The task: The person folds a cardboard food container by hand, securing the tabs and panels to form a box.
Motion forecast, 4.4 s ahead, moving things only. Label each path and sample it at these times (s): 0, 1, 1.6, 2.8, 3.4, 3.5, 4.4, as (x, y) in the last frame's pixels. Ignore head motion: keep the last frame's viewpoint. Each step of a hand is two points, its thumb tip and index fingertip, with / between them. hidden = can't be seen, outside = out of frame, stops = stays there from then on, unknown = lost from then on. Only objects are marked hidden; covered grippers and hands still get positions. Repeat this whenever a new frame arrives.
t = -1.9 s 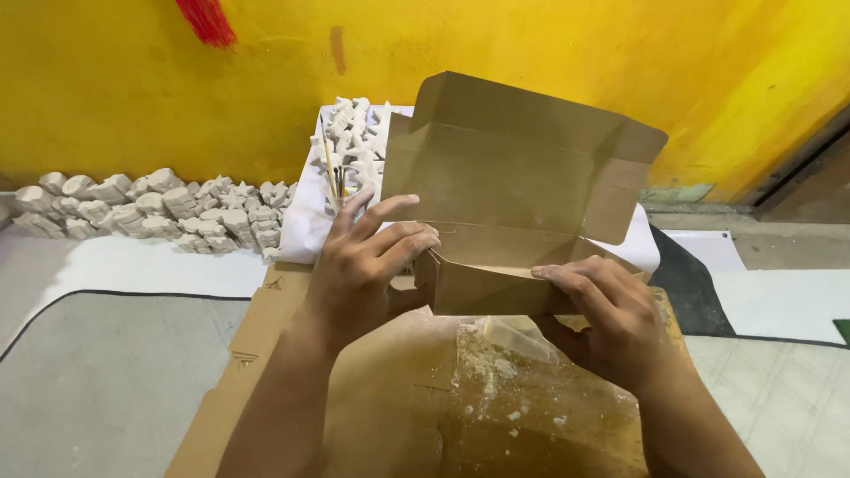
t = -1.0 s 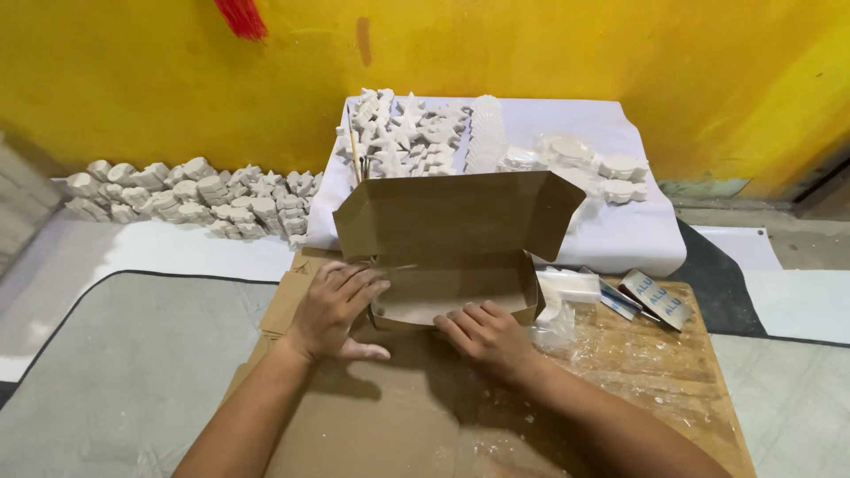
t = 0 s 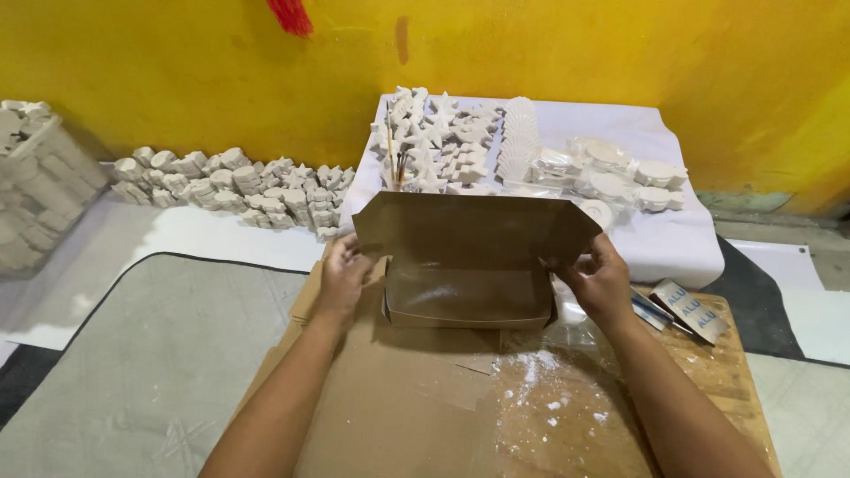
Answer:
brown cardboard food box: (470, 263) (476, 267) (472, 260) (477, 259) (476, 263) (476, 265) (474, 285)
left hand: (376, 260)/(366, 240) (379, 264)/(392, 254) (373, 248)/(382, 243) (383, 259)/(385, 274) (387, 255)/(385, 255) (387, 260)/(385, 260) (388, 270)/(391, 287)
right hand: (548, 258)/(568, 238) (569, 261)/(571, 268) (572, 249)/(572, 250) (569, 253)/(568, 248) (564, 263)/(572, 255) (568, 263)/(577, 261) (557, 266)/(568, 279)

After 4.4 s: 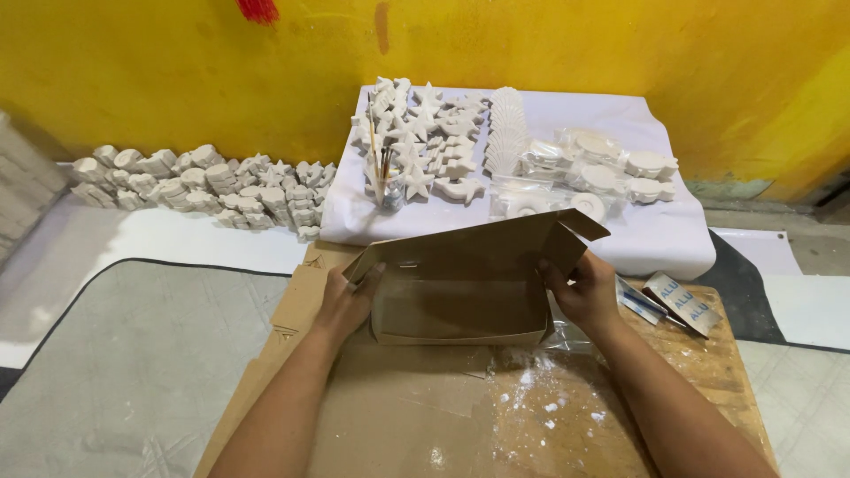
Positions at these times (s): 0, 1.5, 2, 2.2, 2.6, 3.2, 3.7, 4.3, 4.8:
brown cardboard food box: (465, 281) (466, 286) (459, 290) (454, 281) (446, 266) (429, 272) stops
left hand: (375, 268)/(378, 285) (389, 284)/(396, 263) (379, 267)/(371, 247) (372, 273)/(361, 261) (383, 259)/(371, 245) (359, 264)/(352, 248) (360, 268)/(351, 250) (365, 270)/(357, 253) (367, 266)/(359, 247)
right hand: (548, 261)/(560, 274) (536, 263)/(535, 262) (525, 278)/(533, 239) (530, 282)/(528, 268) (541, 265)/(534, 248) (578, 308)/(568, 268) (579, 301)/(571, 281) (596, 282)/(588, 271) (597, 283)/(591, 277)

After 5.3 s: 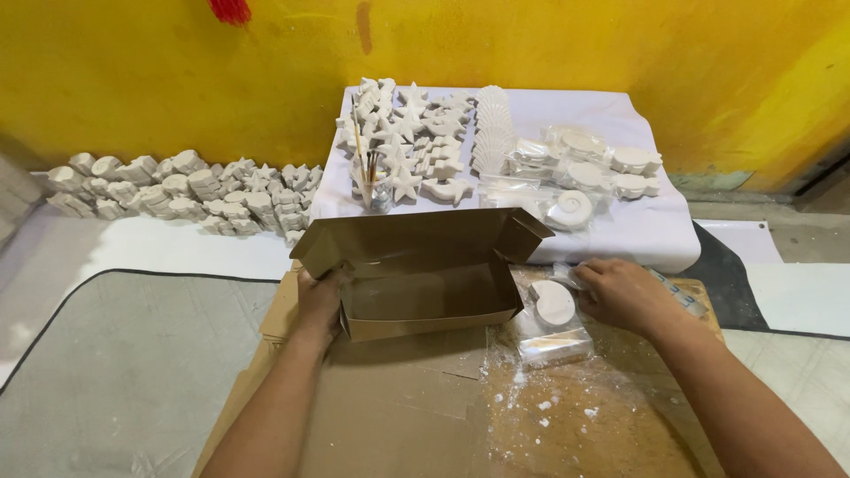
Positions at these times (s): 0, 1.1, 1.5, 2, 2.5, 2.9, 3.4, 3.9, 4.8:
brown cardboard food box: (424, 274) (417, 275) (423, 277) (424, 276) (423, 277) (424, 277) (422, 280) (422, 280) (452, 289)
bagged plaster spiral shell: (552, 307) (552, 307) (562, 301) (557, 307) (556, 310) (556, 320) (565, 325) (656, 211) (629, 210)
bagged plaster fish: (571, 276) (623, 211) (636, 215) (636, 215) (636, 215) (636, 215) (636, 215) hidden hidden
left hand: (357, 275)/(348, 256) (354, 266)/(344, 251) (362, 269)/(347, 252) (361, 268)/(348, 252) (359, 271)/(346, 254) (361, 273)/(349, 254) (360, 270)/(349, 253) (352, 272)/(348, 263) (369, 266)/(379, 274)
right hand: (583, 294)/(578, 277) (633, 214)/(639, 188) (558, 306)/(556, 280) (552, 337)/(562, 294) (555, 333)/(554, 314) (552, 336)/(561, 300) (552, 355)/(562, 313) (651, 208)/(658, 194) (537, 299)/(545, 290)

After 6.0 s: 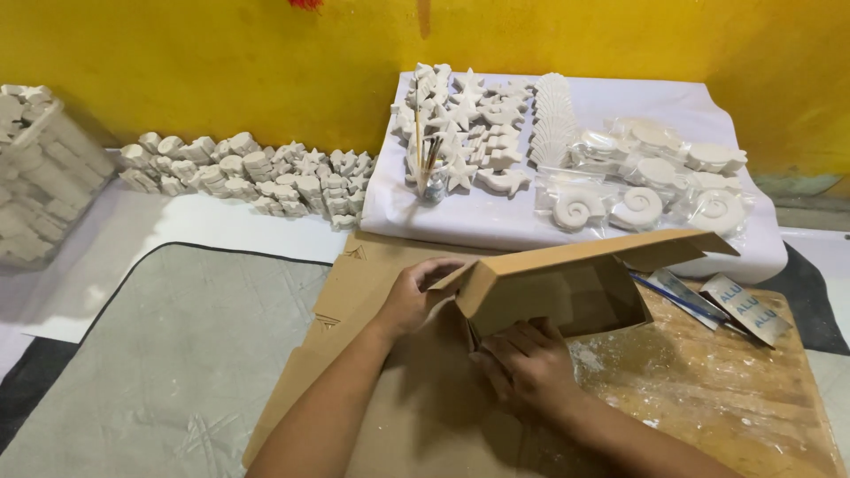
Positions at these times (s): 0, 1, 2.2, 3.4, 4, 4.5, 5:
brown cardboard food box: (558, 292) (569, 304) (579, 305) (579, 310) (585, 306) (586, 294) (580, 297)
left hand: (459, 291)/(464, 265) (479, 310)/(486, 282) (490, 317)/(495, 285) (480, 303)/(484, 276) (492, 321)/(491, 287) (491, 326)/(494, 302) (480, 314)/(488, 309)
right hand: (475, 351)/(481, 348) (496, 340)/(500, 342) (492, 333)/(496, 334) (497, 317)/(516, 326) (470, 286)/(482, 317) (467, 279)/(485, 292) (459, 284)/(469, 292)

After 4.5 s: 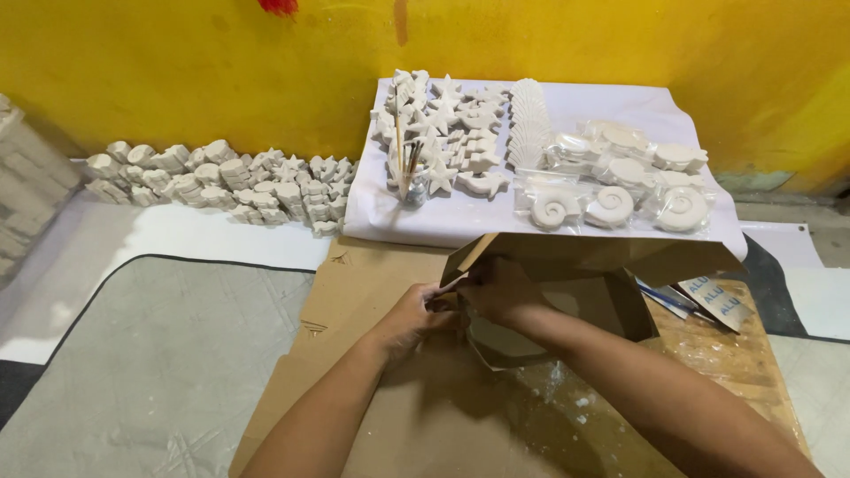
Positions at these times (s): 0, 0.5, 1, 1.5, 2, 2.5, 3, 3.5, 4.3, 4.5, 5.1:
brown cardboard food box: (564, 292) (559, 295) (555, 285) (555, 282) (562, 275) (557, 286) (536, 272) (535, 276) (528, 268) stops
left hand: (475, 327)/(478, 303) (464, 316)/(472, 310) (456, 323)/(471, 306) (467, 336)/(469, 295) (468, 344)/(470, 298) (463, 346)/(469, 323) (435, 297)/(438, 289) (431, 303)/(436, 289) (427, 284)/(432, 288) (420, 279)/(423, 292) (409, 275)/(429, 273)
right hand: (450, 282)/(468, 294) (443, 287)/(453, 295) (438, 281)/(447, 280) (443, 282)/(452, 287) (463, 274)/(462, 282) (461, 272)/(459, 279) (523, 306)/(520, 301) (494, 361)/(501, 338) (487, 350)/(480, 335) stops

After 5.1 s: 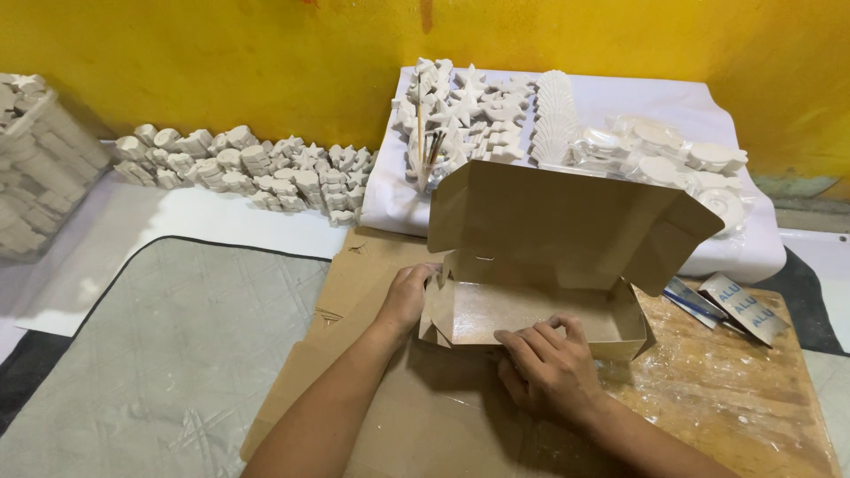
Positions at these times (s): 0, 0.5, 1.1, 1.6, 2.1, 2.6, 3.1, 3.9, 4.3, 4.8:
brown cardboard food box: (549, 264) (549, 265) (534, 274) (523, 282) (523, 288) (522, 283) (522, 281) (538, 274) (544, 274) (558, 289)
left hand: (426, 268)/(447, 266) (428, 267)/(451, 267) (422, 247)/(412, 236) (409, 247)/(408, 229) (404, 244)/(408, 233) (408, 247)/(407, 227) (408, 245)/(401, 230) (415, 266)/(414, 283) (437, 287)/(452, 285) (458, 299)/(466, 283)
right hand: (502, 351)/(499, 336) (502, 351)/(499, 336) (499, 364)/(495, 352) (494, 370)/(490, 358) (492, 370)/(489, 357) (494, 372)/(488, 357) (493, 369)/(491, 357) (498, 349)/(504, 343) (486, 356)/(491, 339) (475, 344)/(480, 351)

